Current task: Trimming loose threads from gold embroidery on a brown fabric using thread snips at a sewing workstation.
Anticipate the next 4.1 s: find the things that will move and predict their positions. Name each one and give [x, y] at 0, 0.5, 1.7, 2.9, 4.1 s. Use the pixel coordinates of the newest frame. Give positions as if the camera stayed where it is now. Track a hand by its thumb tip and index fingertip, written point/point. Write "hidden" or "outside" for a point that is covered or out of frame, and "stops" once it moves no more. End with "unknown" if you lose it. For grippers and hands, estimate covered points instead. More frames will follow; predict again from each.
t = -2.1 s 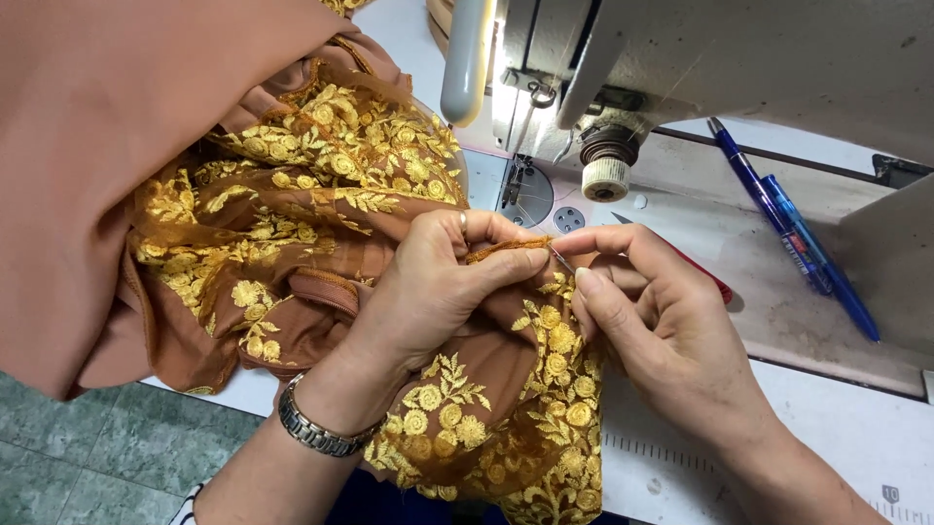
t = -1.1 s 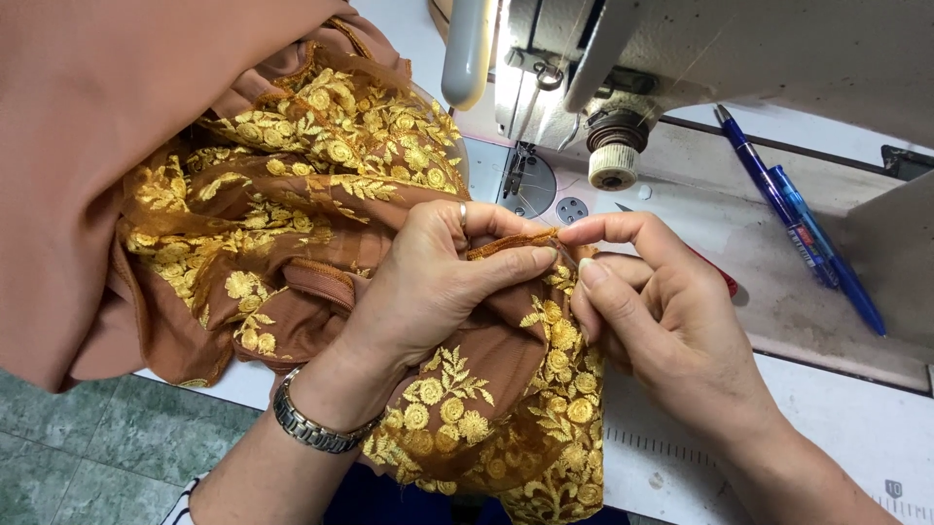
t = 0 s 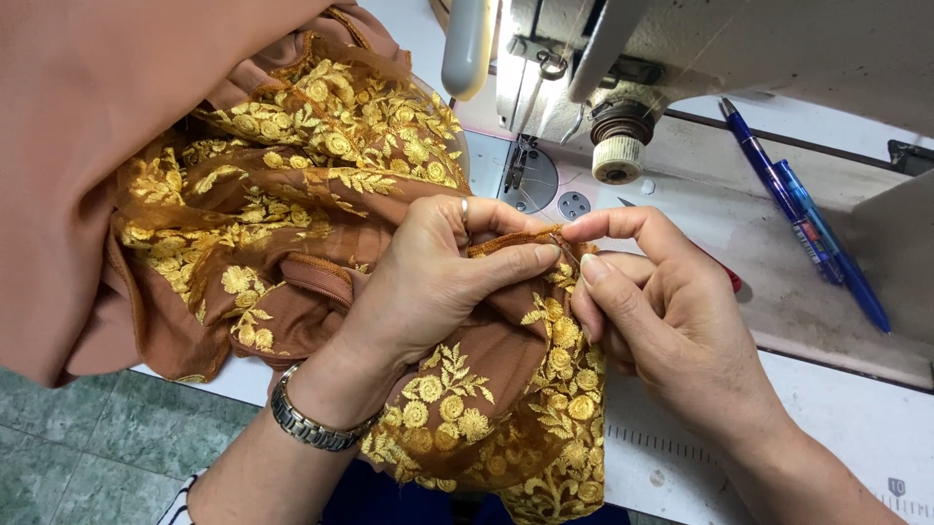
blue-handled seam ripper: [574, 257] [575, 255] [602, 274] hidden [656, 265]
left hand: [558, 254]/[560, 243] [558, 253]/[560, 245] [571, 261]/[557, 262] [567, 284]/[538, 291] [560, 258]/[547, 264]
right hand: [585, 267]/[563, 243] [588, 263]/[565, 242] [601, 248]/[570, 239] [657, 211]/[623, 232] [601, 248]/[596, 238]

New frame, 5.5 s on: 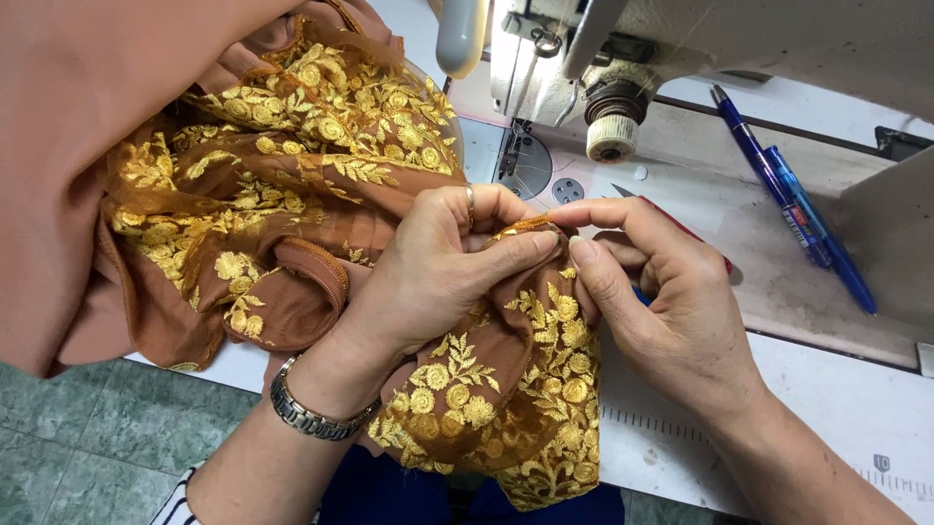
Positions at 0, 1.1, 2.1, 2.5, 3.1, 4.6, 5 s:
blue-handled seam ripper: [636, 290] [628, 293] [624, 293] [594, 212] [594, 217] [583, 241] [586, 232]
left hand: [554, 238]/[548, 241] [556, 242]/[548, 250] [559, 245]/[550, 252] [567, 250]/[553, 256] [562, 228]/[561, 210] [565, 244]/[575, 251] [564, 247]/[579, 237]
right hand: [576, 243]/[552, 225] [567, 249]/[551, 227] [562, 249]/[555, 219] [607, 218]/[565, 218] [607, 222]/[577, 222] [593, 237]/[571, 228] [601, 233]/[577, 224]

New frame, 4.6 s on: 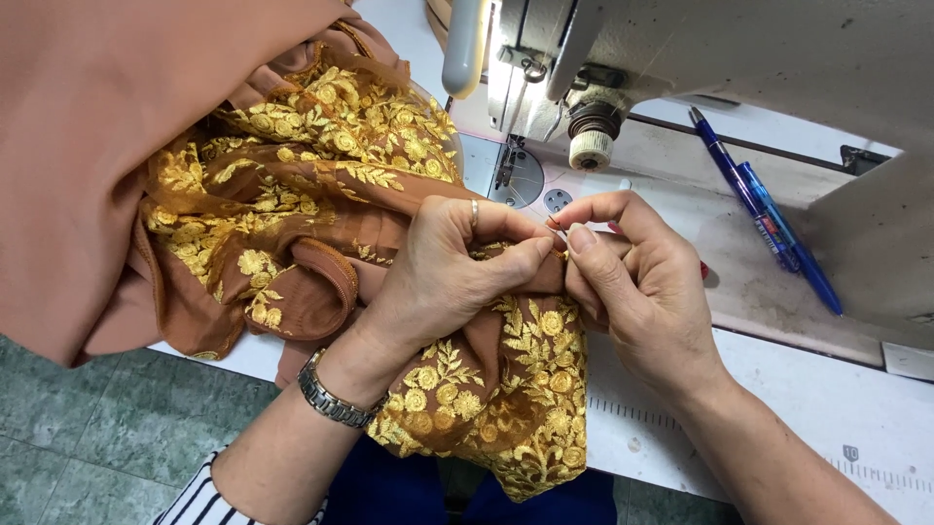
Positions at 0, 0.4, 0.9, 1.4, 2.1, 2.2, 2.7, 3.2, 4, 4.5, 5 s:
blue-handled seam ripper: [566, 241] [569, 233] [564, 240] hidden hidden hidden [621, 250] [615, 232] [612, 241] [638, 232] [616, 255]
left hand: [550, 242]/[559, 250] [549, 246]/[563, 237] [541, 242]/[554, 251] [545, 240]/[554, 240] [536, 221]/[533, 236] [536, 220]/[534, 236] [550, 247]/[526, 257] [552, 242]/[539, 259] [560, 271]/[554, 276] [561, 280]/[559, 269] [540, 303]/[544, 279]
right hand: [574, 236]/[556, 230] [580, 232]/[561, 226] [572, 237]/[555, 230] [563, 247]/[548, 229] [586, 233]/[553, 227] [600, 226]/[574, 222] [561, 238]/[573, 254] [568, 239]/[570, 248] [589, 246]/[591, 273] [589, 233]/[590, 261] [573, 262]/[580, 288]

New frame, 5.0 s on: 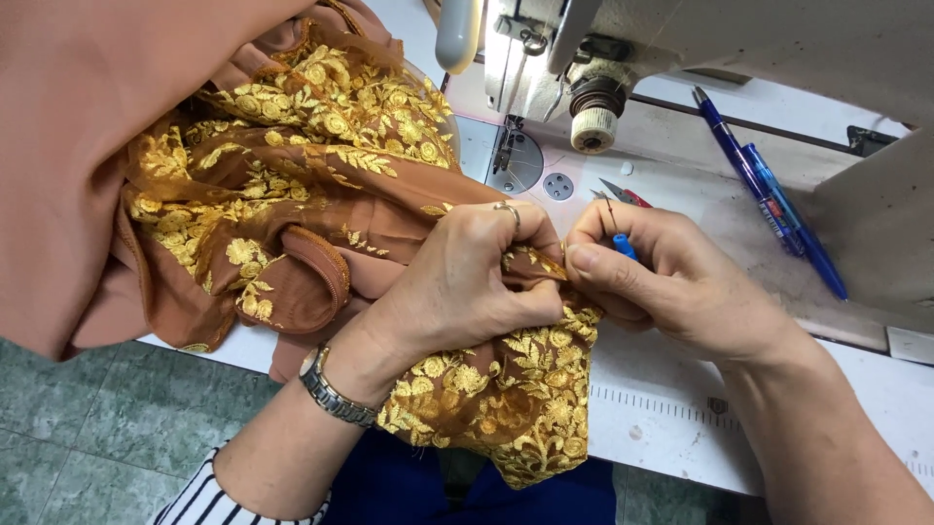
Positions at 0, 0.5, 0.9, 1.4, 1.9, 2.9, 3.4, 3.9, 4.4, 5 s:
blue-handled seam ripper: [622, 242] [644, 228] [645, 226] [642, 229] [666, 213] [659, 242] [695, 237] [657, 264] [640, 241] [651, 231]
left hand: [542, 292]/[546, 268] [545, 274]/[527, 261] [536, 262]/[525, 255] [549, 254]/[557, 245] [563, 245]/[557, 256] [581, 262]/[546, 283] [565, 226]/[542, 259] [567, 232]/[550, 263] [583, 278]/[565, 285] [572, 290]/[586, 281]
right hand: [577, 250]/[584, 277] [580, 255]/[586, 254] [582, 256]/[586, 252] [587, 261]/[588, 268] [629, 238]/[613, 249] [591, 253]/[600, 273] [621, 241]/[618, 233] [588, 264]/[569, 243] [591, 263]/[602, 283] [606, 249]/[626, 281]

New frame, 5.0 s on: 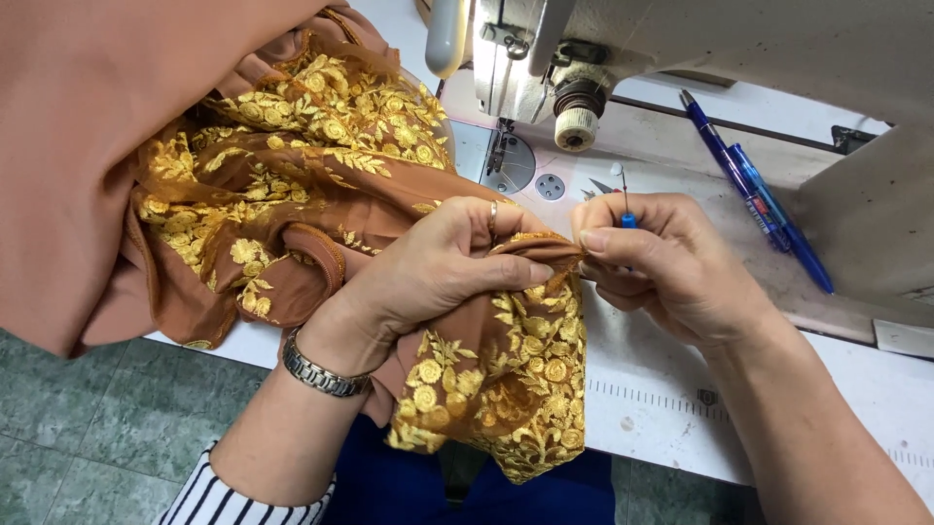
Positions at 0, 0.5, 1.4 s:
blue-handled seam ripper: [628, 220] [616, 228] [673, 198]
left hand: [554, 277]/[568, 269] [564, 280]/[563, 275] [550, 291]/[538, 283]
right hand: [586, 238]/[606, 269] [572, 244]/[602, 273] [611, 233]/[664, 244]

